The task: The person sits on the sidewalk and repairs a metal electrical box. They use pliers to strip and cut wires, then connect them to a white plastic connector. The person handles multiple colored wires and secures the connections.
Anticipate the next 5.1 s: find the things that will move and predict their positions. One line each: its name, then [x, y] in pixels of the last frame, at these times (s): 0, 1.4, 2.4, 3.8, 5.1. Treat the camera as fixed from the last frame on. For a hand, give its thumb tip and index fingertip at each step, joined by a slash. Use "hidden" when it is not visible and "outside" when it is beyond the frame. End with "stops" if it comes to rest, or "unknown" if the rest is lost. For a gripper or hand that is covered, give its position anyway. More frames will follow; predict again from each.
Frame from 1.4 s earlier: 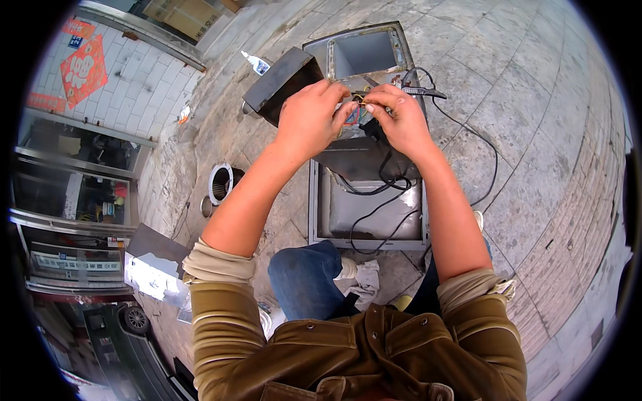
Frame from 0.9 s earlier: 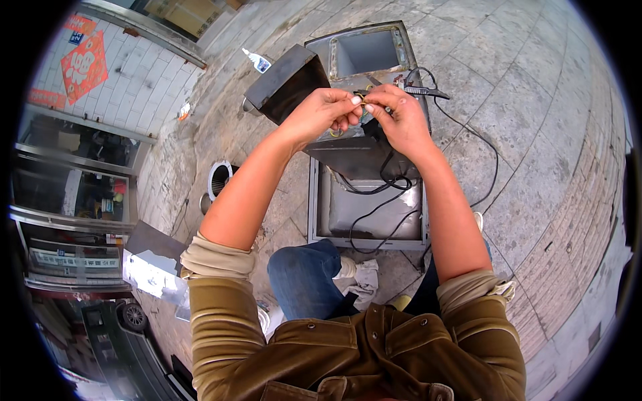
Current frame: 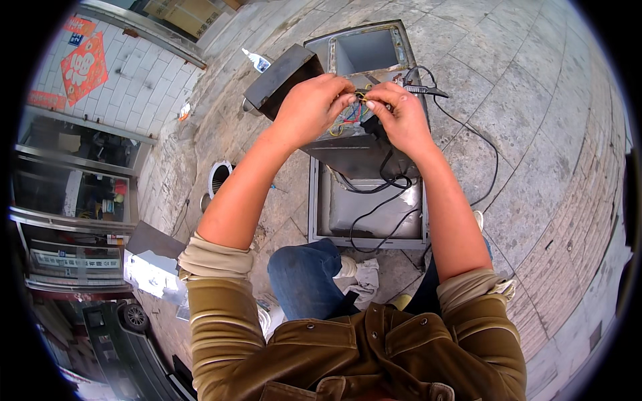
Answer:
black wire-stripping pliers: [413, 89] [413, 89] [413, 89] [407, 108] [427, 120]
left hand: [352, 100]/[348, 95] [321, 111]/[323, 106] [356, 123]/[358, 119] [349, 122]/[353, 112] [366, 123]/[370, 115]
right hand: [369, 104]/[368, 98] [394, 120]/[387, 110] [393, 105]/[392, 99] [395, 132]/[420, 98] [388, 139]/[389, 136]

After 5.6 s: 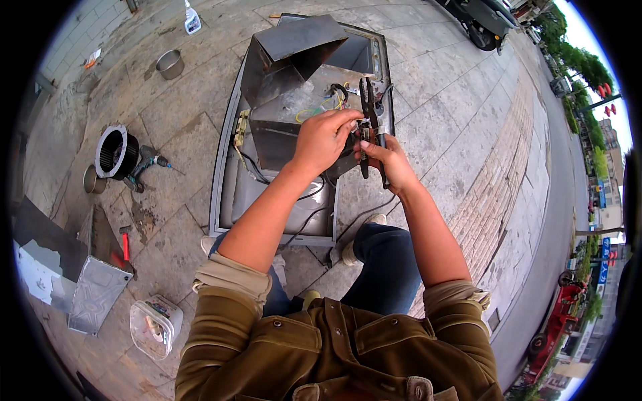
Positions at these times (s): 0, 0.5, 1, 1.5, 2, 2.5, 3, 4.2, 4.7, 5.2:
black wire-stripping pliers: [370, 130] [370, 132] [367, 134] [371, 128] [378, 106] [401, 118] [409, 121] [412, 146] [409, 131] [428, 150]
black power cable: [314, 193] [314, 193] [314, 193] [314, 193] [314, 193] [314, 193] [314, 193] [292, 201] [292, 202] [315, 205]
left hand: [352, 123]/[359, 116] [353, 124]/[358, 116] [354, 126]/[357, 120] [358, 126]/[361, 118] [307, 104]/[310, 100] [364, 175]/[371, 158] [339, 151]/[329, 146] [294, 237]/[297, 228] [292, 240]/[293, 234] [283, 233]/[292, 230]
right hand: [361, 142]/[358, 138] [360, 142]/[358, 140] [353, 150]/[354, 143] [356, 149]/[364, 138] [374, 127]/[397, 102] [388, 123]/[387, 120] [394, 126]/[398, 114] [400, 134]/[401, 118] [395, 134]/[408, 118] [411, 156]/[413, 147]

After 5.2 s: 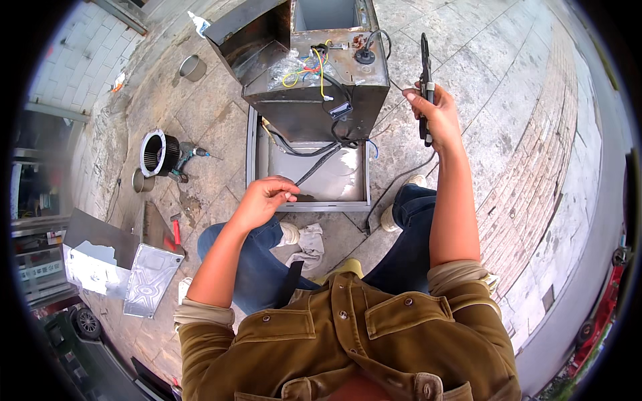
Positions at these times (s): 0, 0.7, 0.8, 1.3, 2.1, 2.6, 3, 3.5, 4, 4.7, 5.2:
black wire-stripping pliers: [426, 88] [439, 112] [446, 114] [422, 102] [417, 101] [433, 115] [422, 135] [443, 127] [443, 127] [428, 124] [422, 124]
black power cable: [318, 164] [332, 161] [333, 159] [315, 156] [332, 166] [376, 157] [366, 165] [394, 157] [417, 143] [403, 149] [390, 152]
left hand: [289, 195]/[297, 192] [299, 197]/[307, 194] [301, 193]/[309, 189] [286, 187]/[290, 184] [314, 157]/[311, 145] [393, 104]/[387, 107] [407, 102]/[401, 95] [436, 102]/[428, 100] [439, 84]/[432, 79] [425, 85]/[417, 79] [423, 93]/[405, 92]
right hand: [407, 97]/[412, 88] [422, 119]/[422, 104] [429, 123]/[429, 103] [402, 111]/[404, 96] [401, 110]/[401, 89] [421, 118]/[416, 108] [414, 142]/[407, 138] [434, 128]/[427, 128] [440, 131]/[426, 117] [409, 138]/[414, 124] [408, 143]/[419, 127]

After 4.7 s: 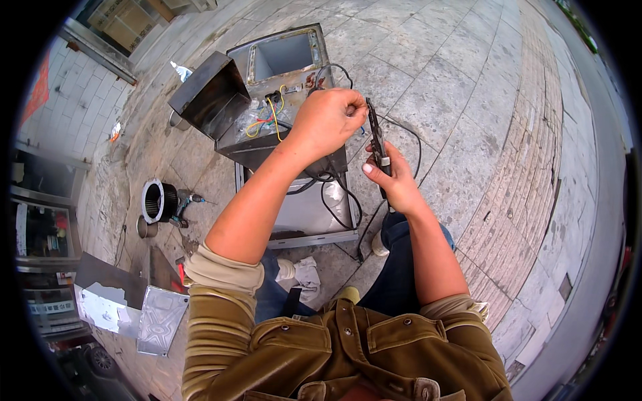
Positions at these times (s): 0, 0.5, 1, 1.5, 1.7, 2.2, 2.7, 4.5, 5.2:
black wire-stripping pliers: [379, 148] [376, 150] [421, 144] [356, 133] [325, 129] [333, 125] [330, 133] [321, 150] [321, 151]
bundle of thin colored wires: [266, 119] [266, 119] [266, 119] [266, 119] [268, 119] [276, 109] [278, 106] [268, 114] [275, 116]
black power cable: [339, 182] [325, 187] [322, 200] [250, 211] [252, 190] stops
left hand: [364, 112]/[358, 108] [363, 121]/[348, 124] [351, 145]/[339, 150] [257, 145]/[259, 143] [263, 132]/[264, 130] [285, 118]/[275, 113] [288, 116]/[283, 109] [296, 123]/[293, 122] [302, 129]/[292, 129]
right hand: [360, 167]/[368, 151] [364, 171]/[374, 153] [418, 126]/[413, 132] [337, 140]/[347, 130] [307, 138]/[317, 124] [313, 139]/[325, 122] [311, 148]/[322, 126] [310, 168]/[320, 157] [317, 164]/[329, 151]

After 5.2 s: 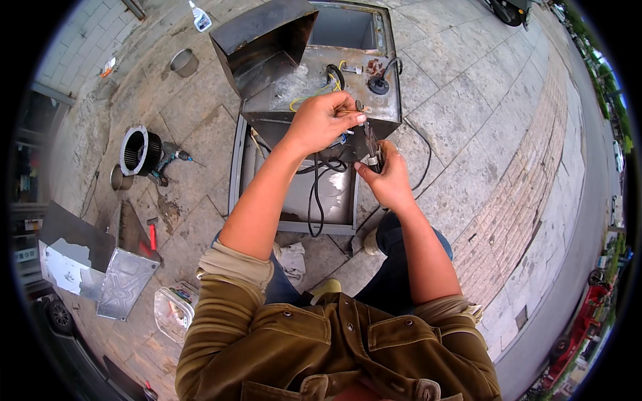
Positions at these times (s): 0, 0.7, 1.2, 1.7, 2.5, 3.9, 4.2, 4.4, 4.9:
black wire-stripping pliers: [369, 148] [385, 87] stops
left hand: [360, 120]/[347, 116] [340, 104]/[340, 102] [326, 101]/[329, 102] [318, 95]/[324, 93] [323, 107]/[320, 101] [318, 112]/[320, 104] [323, 109]/[324, 102] [317, 108]/[317, 109] [318, 110]/[324, 101]
right hand: [361, 162]/[375, 150] [368, 112]/[400, 78] [340, 104]/[339, 93] [334, 106]/[332, 97] [331, 100]/[328, 98] [330, 113]/[329, 114] [334, 110]/[333, 108] [332, 110]/[330, 104] [333, 107]/[333, 102]

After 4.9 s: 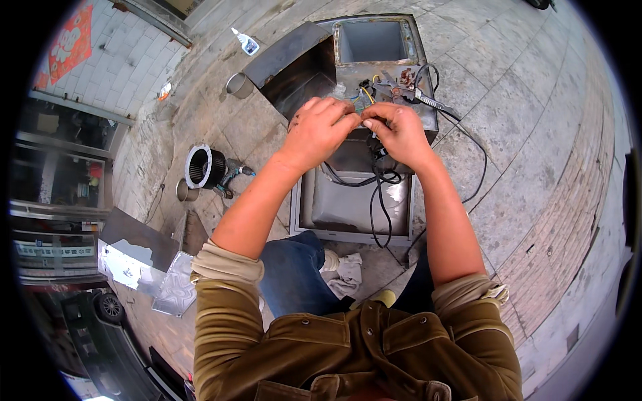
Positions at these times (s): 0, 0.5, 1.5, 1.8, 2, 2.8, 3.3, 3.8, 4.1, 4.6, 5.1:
bundle of thin colored wires: [363, 102] [364, 102] [367, 101] [366, 100] [366, 101] [366, 102] [365, 100] [366, 100] [367, 100] [365, 100] [377, 103]
left hand: [353, 127]/[356, 118] [350, 120]/[348, 114] [357, 123]/[354, 117] [355, 120]/[353, 120] [352, 125]/[352, 114] [359, 122]/[354, 127] [355, 121]/[353, 114] [356, 116]/[355, 120] [352, 119]/[354, 111] [357, 114]/[352, 123] [355, 125]/[364, 119]
right hand: [368, 122]/[368, 118] [367, 122]/[367, 118] [369, 121]/[368, 117] [369, 121]/[367, 117] [368, 120]/[366, 117] [368, 122]/[366, 118] [368, 120]/[367, 115] [368, 119]/[367, 114] [368, 118]/[368, 114] [364, 121]/[364, 116] [389, 105]/[387, 101]

